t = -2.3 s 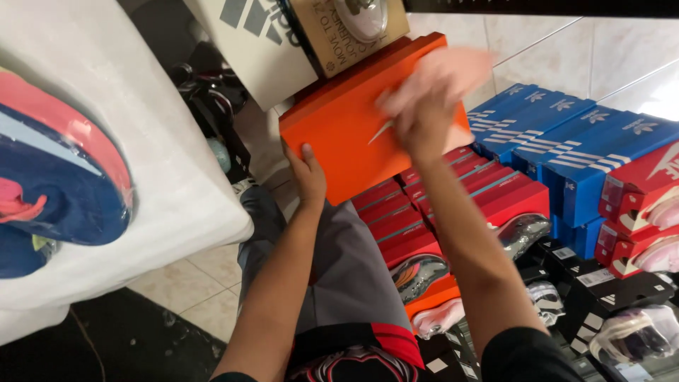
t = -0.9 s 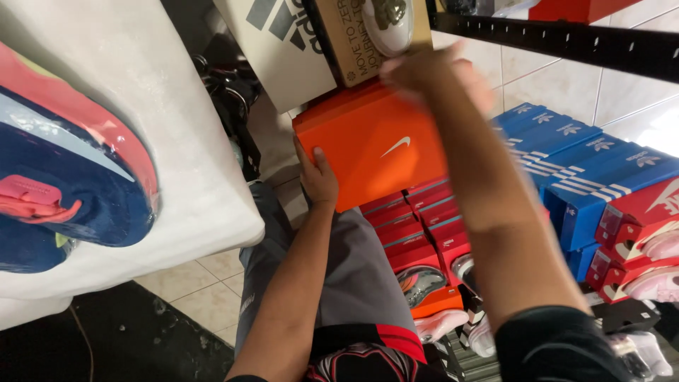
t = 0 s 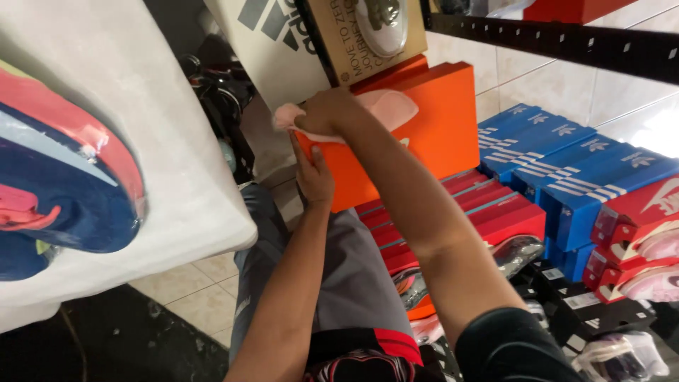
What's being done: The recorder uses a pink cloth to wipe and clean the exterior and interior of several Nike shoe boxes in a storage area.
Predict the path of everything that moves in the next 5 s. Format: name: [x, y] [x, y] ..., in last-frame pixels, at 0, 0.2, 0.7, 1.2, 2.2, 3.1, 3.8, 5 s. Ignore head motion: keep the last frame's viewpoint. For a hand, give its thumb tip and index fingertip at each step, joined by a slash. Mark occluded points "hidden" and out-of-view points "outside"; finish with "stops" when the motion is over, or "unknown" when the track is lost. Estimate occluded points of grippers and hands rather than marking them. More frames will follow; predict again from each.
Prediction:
pink cloth: [371, 109] [441, 87] [374, 150] [368, 136] [472, 112] [353, 149] [427, 154] [470, 128]
orange Nike shoe box: [393, 138] [386, 139] [389, 138] [395, 139] [394, 132] [397, 124] [398, 125] [390, 124]
left hand: [315, 148]/[292, 132] [315, 148]/[292, 133] [307, 149]/[293, 132] [309, 144]/[292, 125] [310, 140]/[294, 119] [268, 138]/[289, 114] [303, 129]/[293, 113] [310, 128]/[289, 118]
right hand: [293, 115]/[323, 126] [356, 92]/[357, 89] [343, 182]/[341, 155] [337, 164]/[348, 138] [413, 116]/[449, 93] [308, 173]/[318, 143] [379, 153]/[407, 132] [464, 111]/[465, 106]

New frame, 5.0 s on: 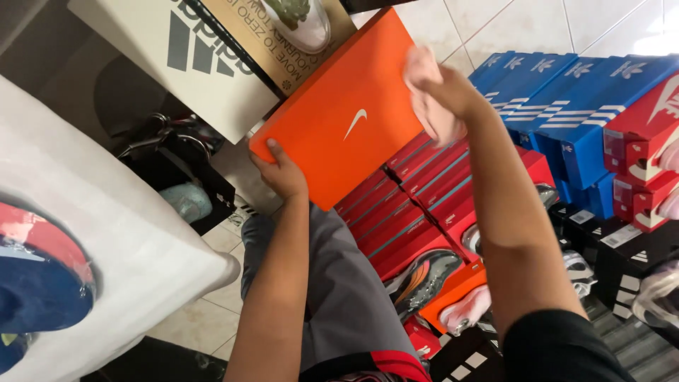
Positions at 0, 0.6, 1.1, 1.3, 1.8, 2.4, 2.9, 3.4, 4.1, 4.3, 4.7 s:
pink cloth: [428, 93] [433, 99] [402, 56] [436, 109] [420, 78] [404, 52] [406, 155] [413, 136] [376, 164] [313, 211] [428, 139]
orange Nike shoe box: [348, 115] [346, 113] [349, 119] [348, 117] [348, 118] [347, 120] [363, 135] [354, 133] [356, 139] stops
left hand: [269, 143]/[248, 140] [268, 138]/[251, 139] [269, 141]/[248, 139] [269, 141]/[248, 139] [270, 143]/[249, 139] [271, 142]/[248, 140] [290, 151]/[269, 122] [331, 117]/[309, 93] [329, 123]/[305, 102] [327, 124]/[304, 103] [335, 124]/[310, 103]
right hand: [412, 78]/[417, 73] [412, 93]/[414, 79] [385, 50]/[385, 36] [411, 95]/[412, 91] [400, 72]/[407, 62] [389, 42]/[414, 33] [410, 151]/[402, 144] [433, 121]/[430, 105] [383, 159]/[386, 155] [311, 192]/[332, 183] [451, 118]/[446, 104]

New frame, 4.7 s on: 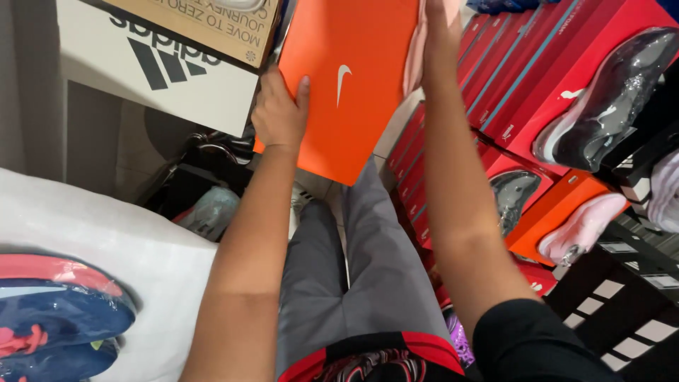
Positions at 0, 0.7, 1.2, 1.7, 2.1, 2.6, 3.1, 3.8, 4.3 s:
pink cloth: [421, 42] [400, 187] [267, 178] [283, 140] [297, 149] [343, 164] [245, 136] [477, 68] [489, 78]
orange Nike shoe box: [342, 80] [343, 77] [339, 70] [338, 63] [341, 68] [342, 67] [339, 70] [404, 119] [401, 113]
left hand: [305, 76]/[273, 64] [311, 68]/[274, 48] [271, 182]/[266, 182] [280, 145]/[291, 132] [281, 148]/[297, 135] [306, 149]/[313, 130] [249, 152]/[259, 146] [495, 105]/[489, 92] [547, 94]/[553, 72]
right hand: outside [403, 188]/[400, 174] [340, 136]/[339, 102] [330, 110]/[345, 54] [331, 113]/[345, 56] [332, 112]/[346, 56] [359, 112]/[387, 52] [525, 157]/[550, 116] [517, 162]/[524, 121]

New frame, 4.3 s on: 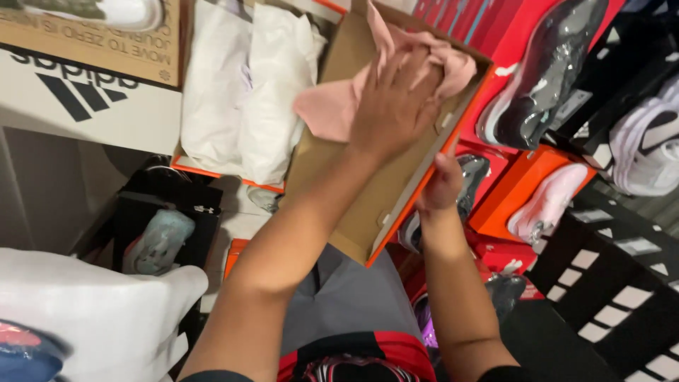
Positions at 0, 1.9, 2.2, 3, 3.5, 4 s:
pink cloth: [387, 80] [380, 68] [374, 177] [373, 175] [370, 188] [392, 162]
orange Nike shoe box: [318, 122] [328, 122] [336, 117] [335, 122] [348, 112] [348, 116]
left hand: [444, 91]/[449, 66] [414, 107]/[418, 67] [387, 222]/[410, 209] [359, 198]/[402, 188] [382, 225]/[407, 219] [418, 178]/[443, 163]
right hand: [437, 159]/[444, 115] [448, 170]/[444, 137] [458, 164]/[445, 131] [461, 173]/[444, 154] [476, 158]/[462, 125] [476, 159]/[460, 139]

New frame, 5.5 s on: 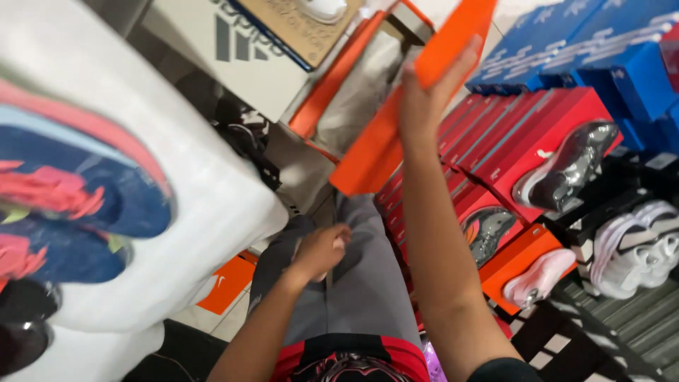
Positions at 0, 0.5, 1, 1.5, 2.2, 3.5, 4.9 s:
pink cloth: [337, 244] [346, 192] [352, 193] [304, 317] [244, 380] [212, 336] [210, 339]
orange Nike shoe box: [387, 101] [379, 97] [377, 104] [361, 247] [262, 337] [222, 299] hidden
left hand: [341, 246]/[348, 239] [337, 146]/[329, 160] [335, 155]/[344, 170] [297, 286]/[302, 291] [232, 361]/[239, 361] [200, 321]/[194, 321] [178, 315]/[171, 318]
right hand: [408, 67]/[476, 42] [369, 67]/[388, 41] [402, 63]/[416, 50] [410, 252]/[426, 217] [302, 345]/[299, 292] [236, 288]/[235, 275] [263, 276]/[266, 275]

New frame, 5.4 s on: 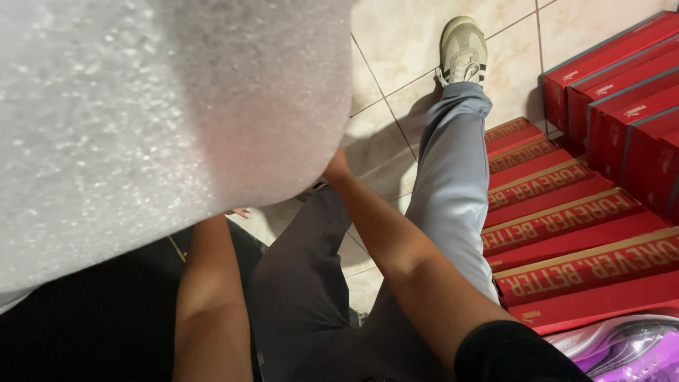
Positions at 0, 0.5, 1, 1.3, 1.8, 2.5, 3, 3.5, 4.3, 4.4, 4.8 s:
pink cloth: [239, 213] [233, 199] [229, 187] [357, 228] outside hidden outside outside outside outside hidden
orange Nike shoe box: hidden hidden [268, 125] [288, 156] [288, 156] [288, 156] hidden hidden hidden hidden hidden
left hand: [187, 177]/[168, 177] [203, 129]/[184, 128] [205, 167]/[187, 168] [335, 212]/[333, 200] outside outside outside outside outside outside outside
right hand: [353, 158]/[359, 152] [301, 117]/[311, 107] [318, 129]/[335, 113] [412, 135]/[411, 121] outside unknown

